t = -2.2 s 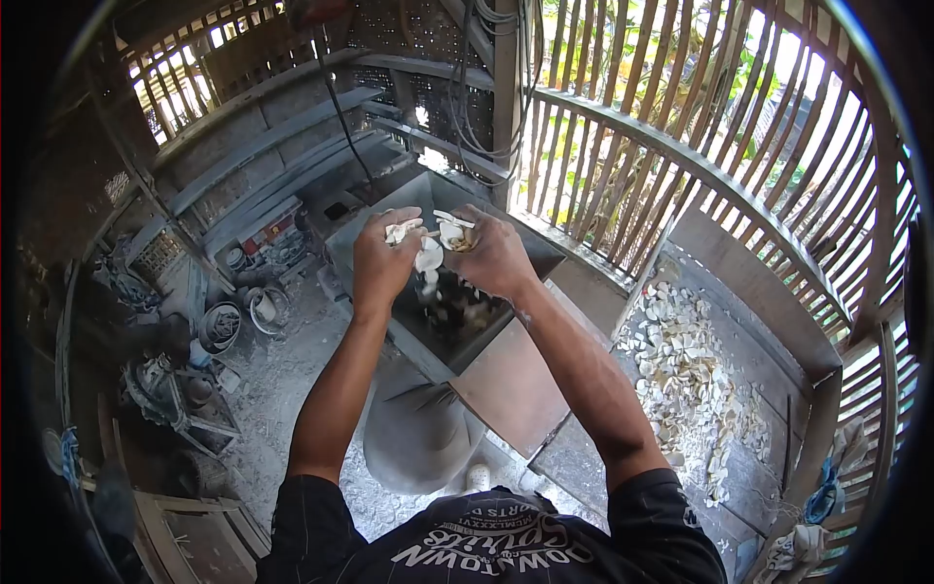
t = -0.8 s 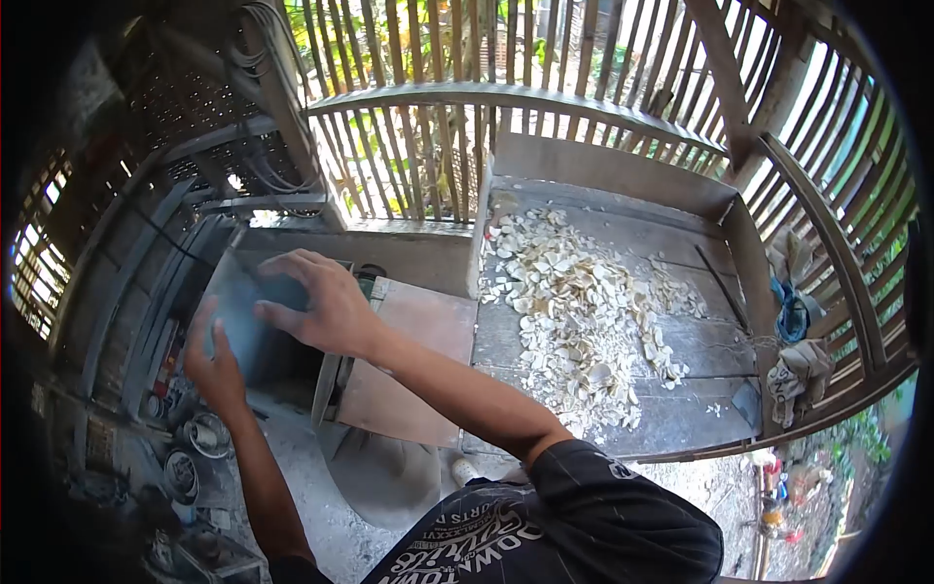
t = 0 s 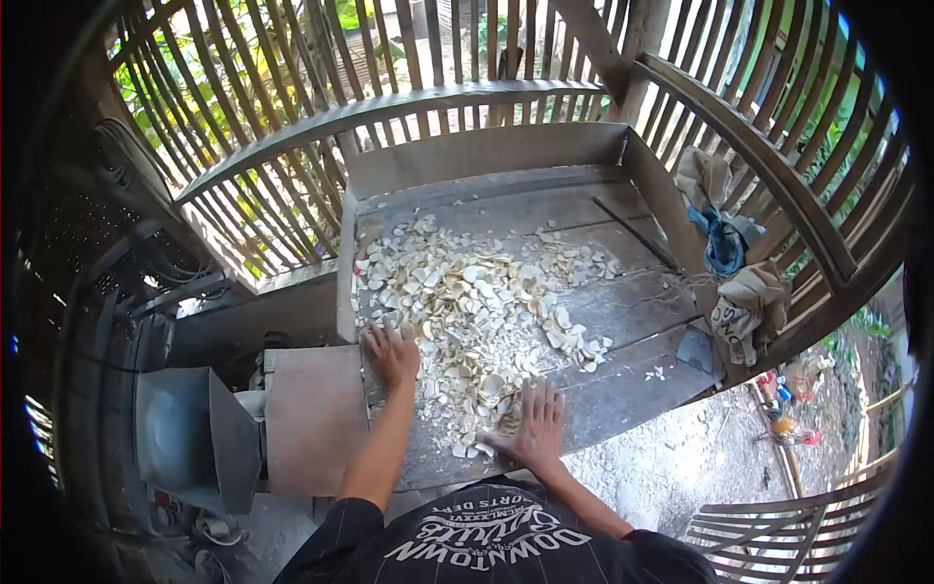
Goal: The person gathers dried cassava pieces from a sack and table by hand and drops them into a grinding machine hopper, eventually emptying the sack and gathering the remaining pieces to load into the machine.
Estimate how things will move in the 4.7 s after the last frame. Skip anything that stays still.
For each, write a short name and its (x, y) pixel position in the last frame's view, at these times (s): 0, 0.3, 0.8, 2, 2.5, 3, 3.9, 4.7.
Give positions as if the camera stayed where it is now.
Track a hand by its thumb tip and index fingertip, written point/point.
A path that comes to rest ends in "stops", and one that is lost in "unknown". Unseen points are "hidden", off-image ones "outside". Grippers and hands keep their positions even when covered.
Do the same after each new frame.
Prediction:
handful of dried cassava pieces: hidden hidden (485, 307) (452, 285) (247, 319) (160, 422) (166, 427) (172, 434)
pile of dried cassava pieces: (470, 321) (484, 315) (475, 335) (386, 336) stops
left hand: (411, 329)/(389, 318) (434, 336)/(417, 312) (449, 302)/(424, 288) (432, 280)/(423, 271) (213, 323)/(212, 309) (137, 418)/(143, 409) (161, 435)/(156, 425) (181, 444)/(172, 435)
right hand: (480, 434)/(528, 378) (495, 376)/(533, 314) (511, 339)/(536, 273) (451, 306)/(456, 267) (245, 350)/(242, 288) (152, 441)/(146, 408) (171, 430)/(164, 411) (181, 446)/(171, 418)

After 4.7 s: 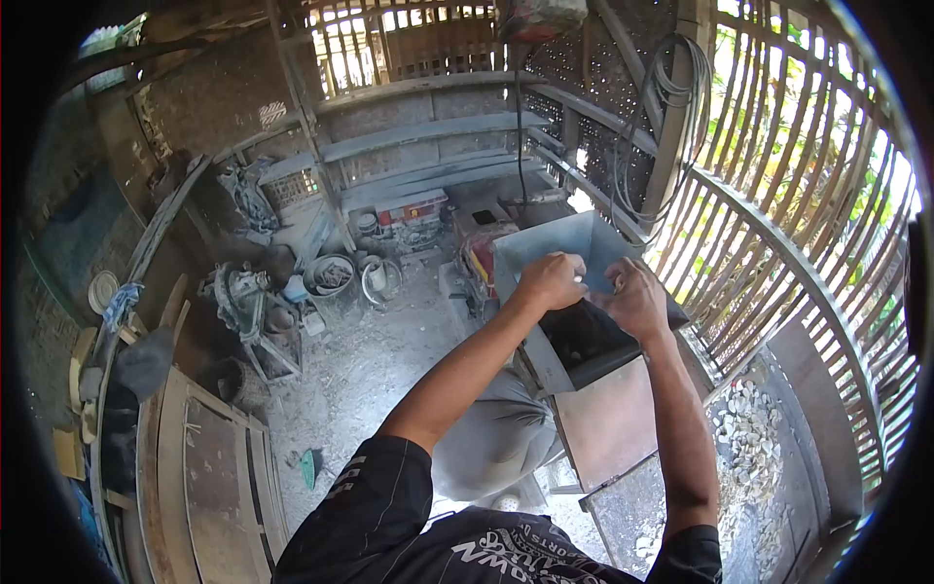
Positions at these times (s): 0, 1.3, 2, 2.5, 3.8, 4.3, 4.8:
handful of dried cassava pieces: hidden hidden (773, 470) (779, 476) (595, 265) (588, 274) (555, 304)
pile of dried cassava pieces: (744, 453) (741, 490) (744, 498) stops
left hand: (582, 291)/(579, 274) (736, 424)/(735, 393) (777, 465)/(781, 444) (786, 468)/(785, 453) (596, 252)/(587, 237) (579, 276)/(569, 258) (580, 310)/(570, 278)
right hand: (592, 296)/(614, 278) (757, 540)/(785, 537) (756, 487)/(778, 461) (766, 491)/(786, 464) (604, 293)/(625, 252) (612, 289)/(610, 277) (621, 337)/(653, 286)

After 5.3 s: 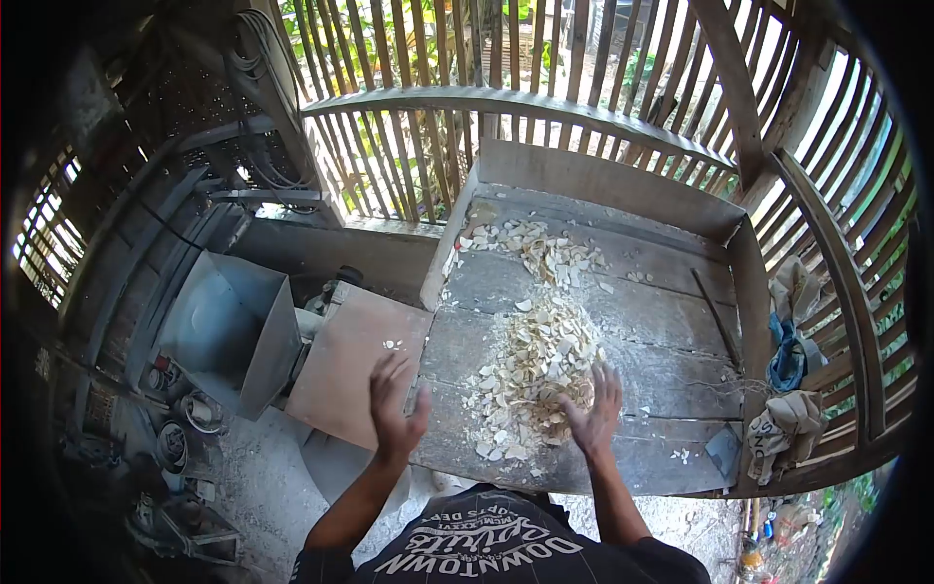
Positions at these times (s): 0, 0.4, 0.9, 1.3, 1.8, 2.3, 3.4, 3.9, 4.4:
small brush with red-tipped handle: hidden hidden hidden (475, 221) (641, 272) (700, 322) stops
pile of dried cassava pieces: (537, 358) (537, 358) (538, 343) (523, 354) (531, 359) (531, 361) (530, 381) stops
left hand: (426, 390)/(413, 364) (485, 321)/(465, 293) (494, 280)/(493, 258) (474, 271)/(469, 248) (494, 248)/(479, 229) (529, 230)/(518, 209) (537, 290)/(541, 284) (483, 316)/(470, 294) (455, 340)/(434, 315)
right hand: (555, 401)/(596, 366) (607, 286)/(630, 274) (542, 245)/(537, 234) (477, 212)/(485, 203) (656, 263)/(657, 259) (620, 262)/(638, 247) (562, 289)/(549, 280) (527, 245)/(520, 234) (550, 272)/(541, 251)

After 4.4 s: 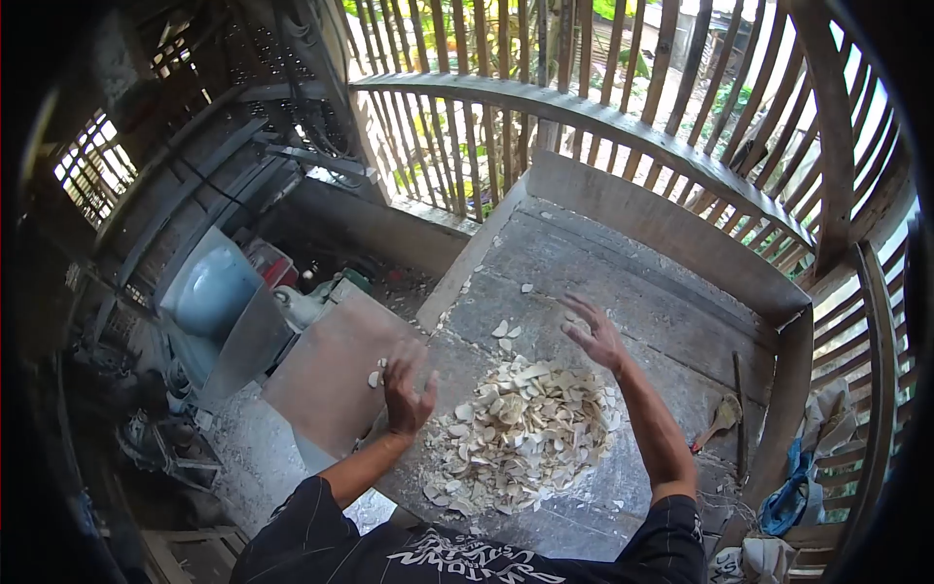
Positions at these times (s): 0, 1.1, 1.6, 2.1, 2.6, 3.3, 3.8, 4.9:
handful of dried cassava pieces: hidden (526, 441) (513, 465) (509, 431) (476, 391) (183, 282) (206, 301) hidden
pile of dried cassava pieces: (518, 431) (521, 450) (516, 427) (462, 410) (462, 410) (462, 410) (462, 410) (493, 420)
left hand: (434, 378)/(420, 345) (525, 430)/(523, 394) (514, 461)/(505, 409) (507, 418)/(506, 390) (469, 396)/(472, 365) (164, 262)/(177, 258) (207, 295)/(205, 290) (174, 388)/(173, 374)
right hand: (562, 331)/(563, 299) (527, 446)/(550, 400) (495, 499)/(546, 435) (504, 436)/(537, 412) (474, 419)/(509, 388) (176, 273)/(193, 244) (206, 302)/(208, 287) (447, 498)/(514, 483)

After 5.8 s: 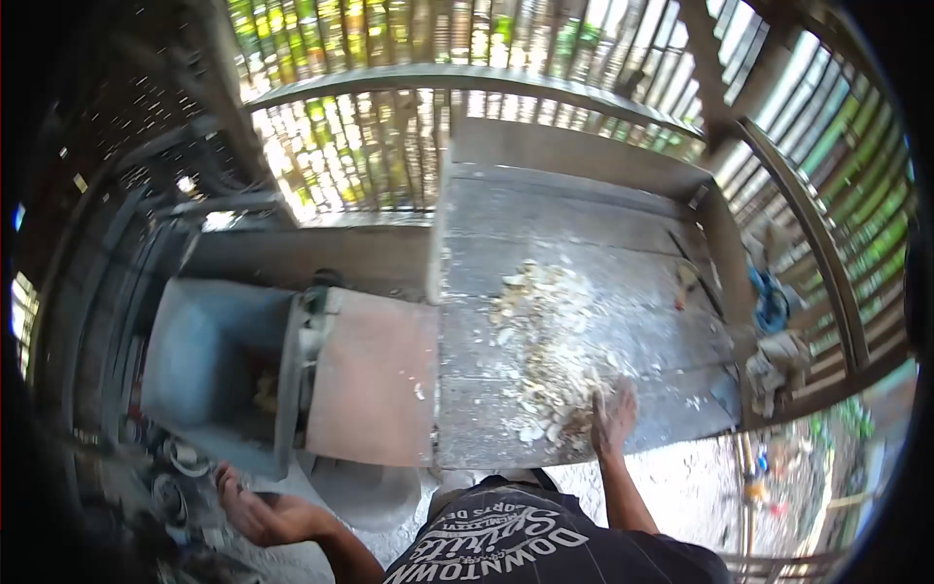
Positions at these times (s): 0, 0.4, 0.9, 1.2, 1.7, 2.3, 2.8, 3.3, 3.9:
wooden stick: (696, 274) (696, 274) (696, 274) (694, 263) (682, 193) (215, 367) (263, 375) (251, 377) hidden
left hand: (242, 495)/(230, 477) (241, 461)/(229, 451) (264, 477)/(252, 441) (264, 472)/(258, 449) (270, 471)/(255, 446) (219, 493)/(183, 479) (204, 445)/(183, 420) (207, 454)/(196, 433) (209, 447)/(208, 424)
right hand: (593, 395)/(623, 379) (685, 380)/(702, 375) (713, 306)/(718, 296) (706, 295)/(711, 293) (698, 212)/(701, 212) (197, 363)/(215, 327) (261, 353)/(259, 346) (255, 370)/(251, 359) (276, 389)/(267, 376)

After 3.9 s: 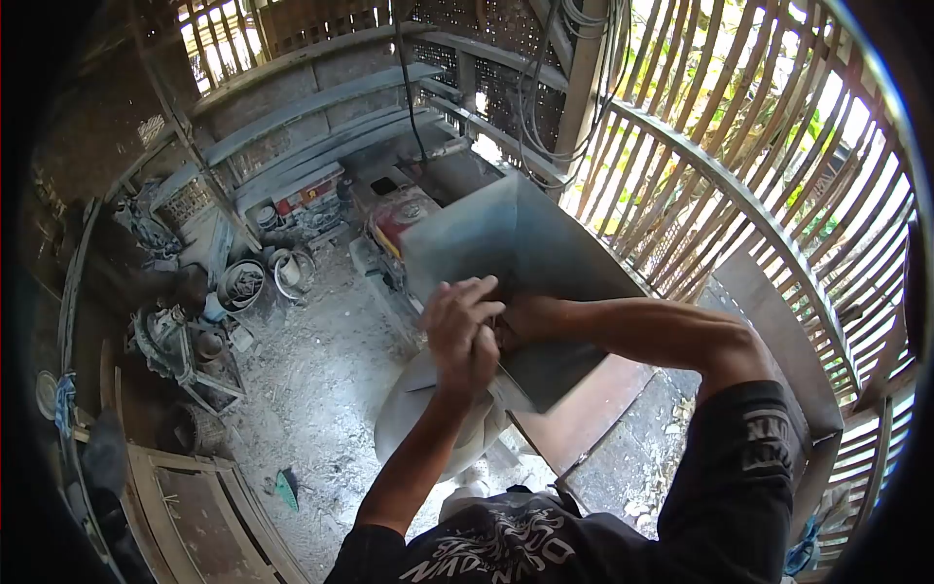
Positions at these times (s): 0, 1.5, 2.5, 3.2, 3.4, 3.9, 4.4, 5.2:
wooden stick: hidden (760, 525) (741, 539) stops
handful of dried cassava pieces: hidden hidden (716, 433) (730, 422) (738, 428) (754, 394) (595, 232) (513, 234)
pile of dried cassava pieces: (664, 460) (664, 460) (695, 468) (703, 466) stops
left hand: (489, 329)/(502, 312) (655, 490)/(666, 430) (709, 442)/(700, 393) (734, 409)/(736, 403) (742, 410)/(743, 406) (754, 374)/(756, 367) (584, 185)/(586, 182) (496, 224)/(488, 215)
right hand: (521, 327)/(519, 311) (739, 547)/(746, 548) (701, 457)/(739, 442) (725, 424)/(738, 409) (733, 427)/(746, 415) (746, 398)/(760, 381) (578, 219)/(586, 189) (523, 256)/(542, 225)

